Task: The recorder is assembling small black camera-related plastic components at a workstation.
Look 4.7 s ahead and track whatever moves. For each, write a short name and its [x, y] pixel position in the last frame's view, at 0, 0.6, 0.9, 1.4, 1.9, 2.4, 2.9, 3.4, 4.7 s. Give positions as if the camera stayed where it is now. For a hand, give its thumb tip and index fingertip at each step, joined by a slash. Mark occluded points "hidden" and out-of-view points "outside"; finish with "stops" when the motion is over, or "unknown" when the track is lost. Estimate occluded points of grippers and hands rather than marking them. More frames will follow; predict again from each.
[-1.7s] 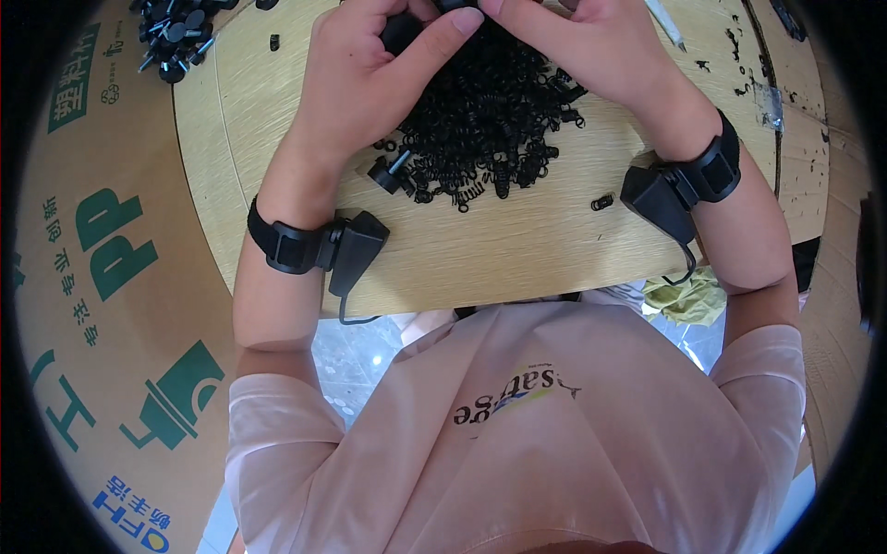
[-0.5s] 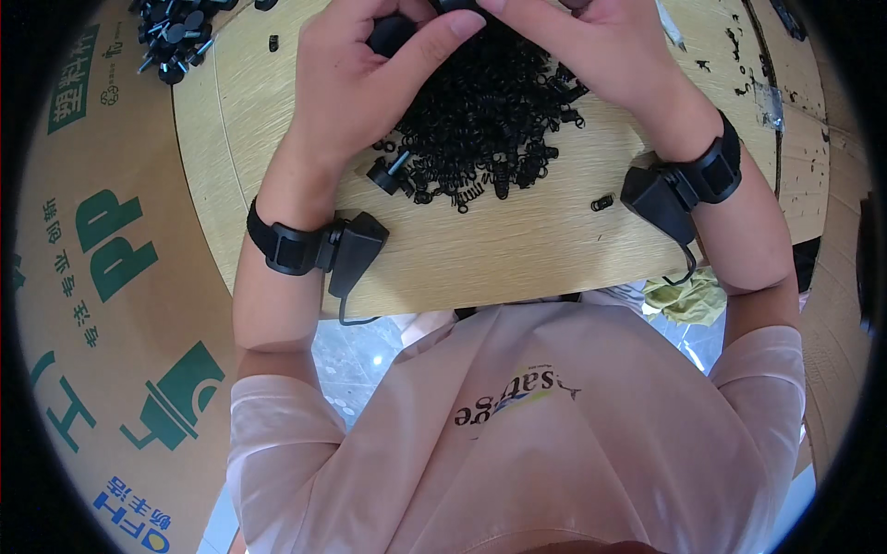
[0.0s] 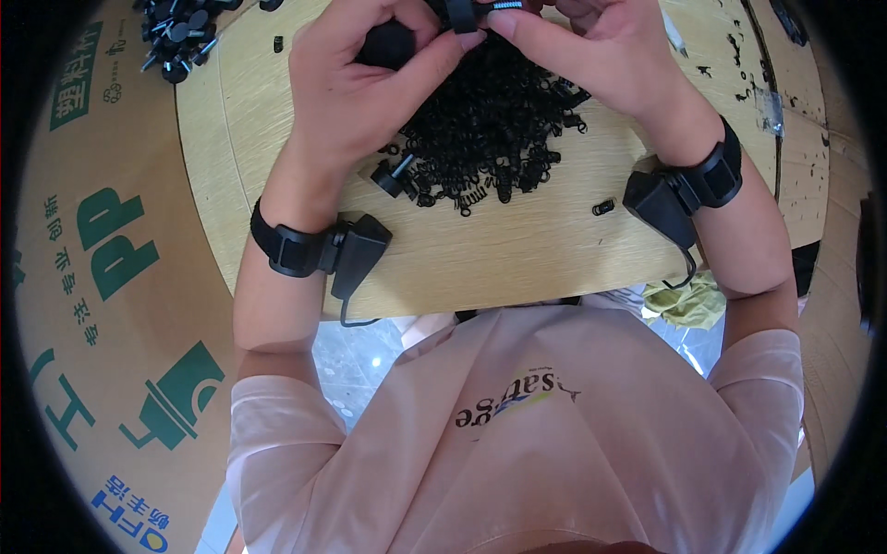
black round knob with threaded metal stud: [466, 12] [469, 20] [468, 17] [468, 20] [473, 34] [475, 18] [476, 33] [473, 30] [475, 10]
black round knob with threaded metal stud: [387, 44] [396, 50] [395, 49] [400, 47] [400, 50] [281, 202] hidden hidden [399, 41]
left hand: [455, 42]/outside [462, 58]/[453, 0] [463, 51]/outside [466, 46]/[455, 11] [472, 66]/[469, 7] [428, 185]/[390, 69] outside unknown
right hand: [499, 28]/outside [504, 30]/[490, 7] [498, 23]/[487, 2] [505, 26]/[492, 10] [496, 31]/[482, 12] [498, 7]/outside [491, 14]/[475, 3] [491, 17]/[475, 6] [509, 25]/outside

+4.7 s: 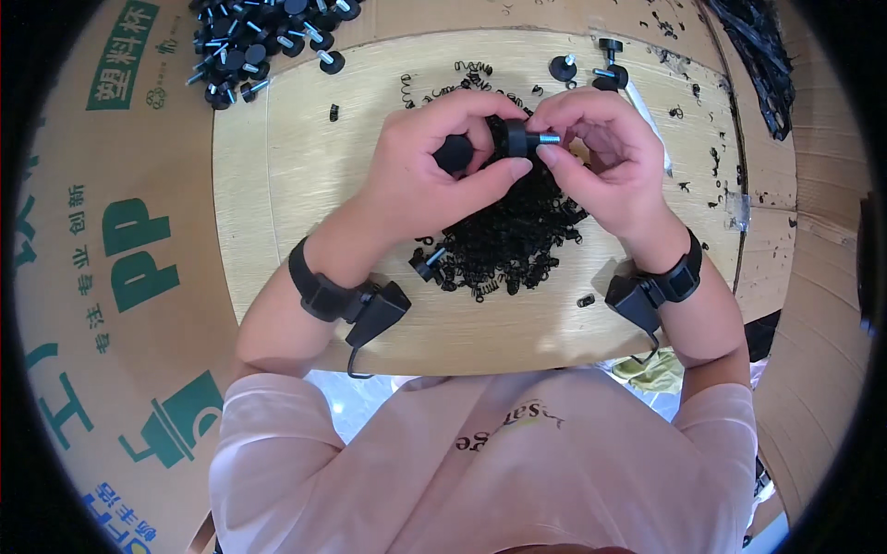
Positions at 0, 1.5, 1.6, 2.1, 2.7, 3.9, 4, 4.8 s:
black round knob with threaded metal stud: [518, 138] [513, 139] [512, 150] [504, 139] [521, 133] [508, 108] [510, 107] [513, 129]
black round knob with threaded metal stud: [453, 152] [455, 147] [457, 154] [455, 149] [458, 146] [455, 127] [456, 127] [460, 138]
left hand: [519, 169]/[514, 118] [523, 162]/[498, 136] [522, 172]/[496, 144] [513, 160]/[502, 128] [518, 163]/[510, 120] [510, 135]/[498, 87] [510, 133]/[497, 88] [517, 149]/[500, 116]
right hand: [541, 155]/[544, 119] [539, 150]/[528, 130] [532, 157]/[525, 142] [532, 145]/[520, 133] [542, 142]/[538, 129] [551, 123]/[545, 124] [554, 120]/[548, 122] [527, 145]/[520, 132]

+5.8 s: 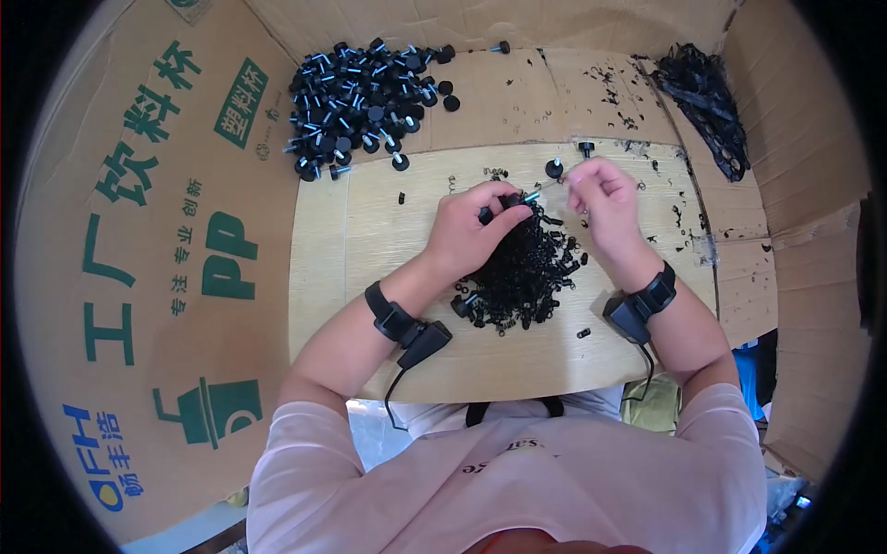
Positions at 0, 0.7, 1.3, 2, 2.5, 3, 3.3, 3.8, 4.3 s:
black round knob with threaded metal stud: [518, 202] [535, 195] [546, 190] [537, 204] [432, 195] [332, 193] stops
black round knob with threaded metal stud: [485, 215] [494, 215] hidden hidden [368, 177] [423, 174] [458, 173] [516, 174] [506, 188]
left hand: [525, 212]/[515, 196] [530, 213]/[528, 189] [543, 213]/[525, 194] [536, 230]/[518, 207] [398, 160]/[390, 144] [511, 165]/[528, 154] [511, 170]/[524, 142] [508, 170]/[514, 159] [495, 171]/[499, 167]
right hand: [570, 174]/[566, 180] [627, 180]/[612, 169] [553, 207]/[546, 194] [583, 184]/[573, 178] [555, 205]/[547, 203] [530, 205]/[521, 190] [507, 205]/[505, 169] [520, 184]/[513, 168] [515, 189]/[509, 182]

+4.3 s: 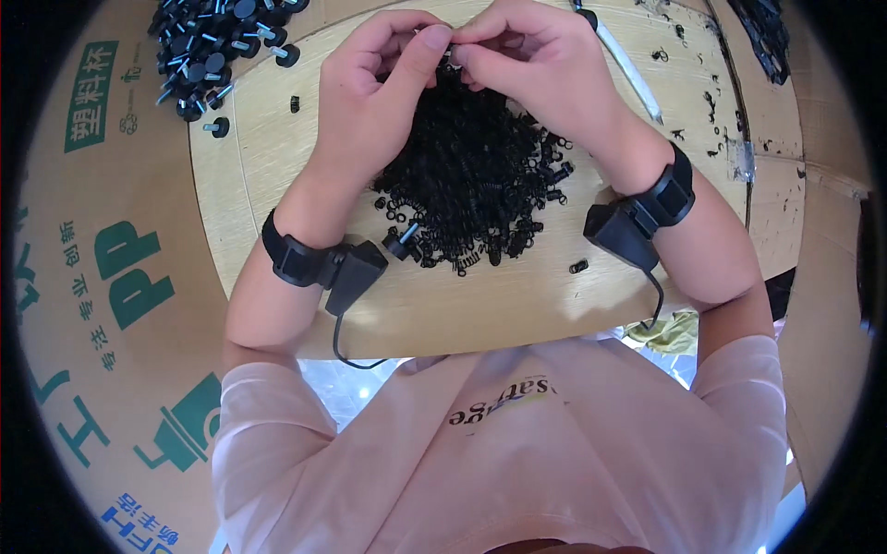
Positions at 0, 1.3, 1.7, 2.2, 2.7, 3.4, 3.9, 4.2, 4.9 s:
black round knob with threaded metal stud: [446, 55] [442, 44] [443, 47] [432, 34] [436, 33] [433, 36] [431, 35] [430, 36] [446, 58]
left hand: [422, 33]/[432, 25] [450, 56]/[452, 20] [451, 60]/[449, 19] [442, 42]/[433, 3] [454, 43]/[451, 21] [446, 34]/[443, 21] [443, 36]/[438, 25] [441, 36]/[439, 23] [449, 39]/[455, 35]
right hand: [459, 56]/[449, 46] [467, 39]/[463, 46] [465, 38]/[467, 49] [455, 37]/[446, 40] [459, 38]/[446, 36] [456, 55]/[438, 45] [452, 56]/[439, 51] [450, 57]/[439, 53] [458, 61]/[456, 65]

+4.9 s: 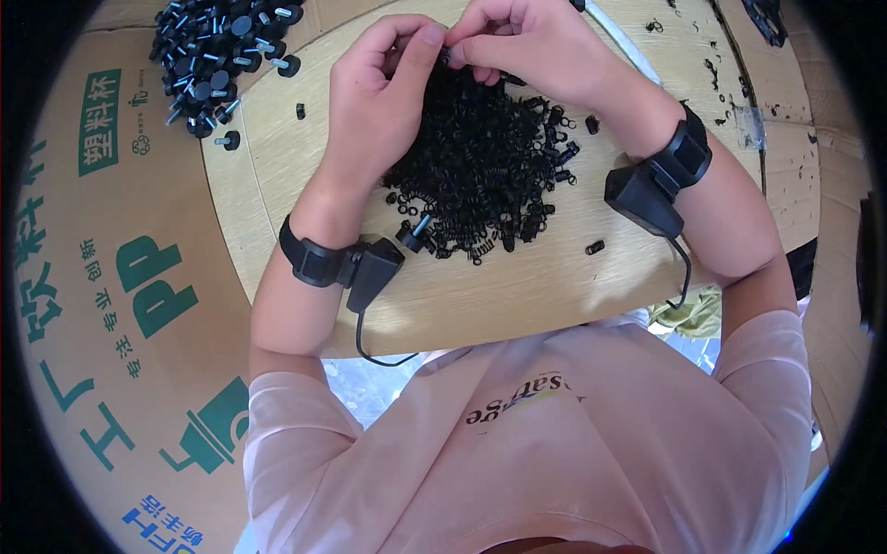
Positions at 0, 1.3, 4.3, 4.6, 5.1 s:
left hand: [439, 32]/[446, 28] [435, 40]/[438, 33] [442, 55]/[444, 37] [442, 57]/[442, 41] [454, 53]/[448, 46]

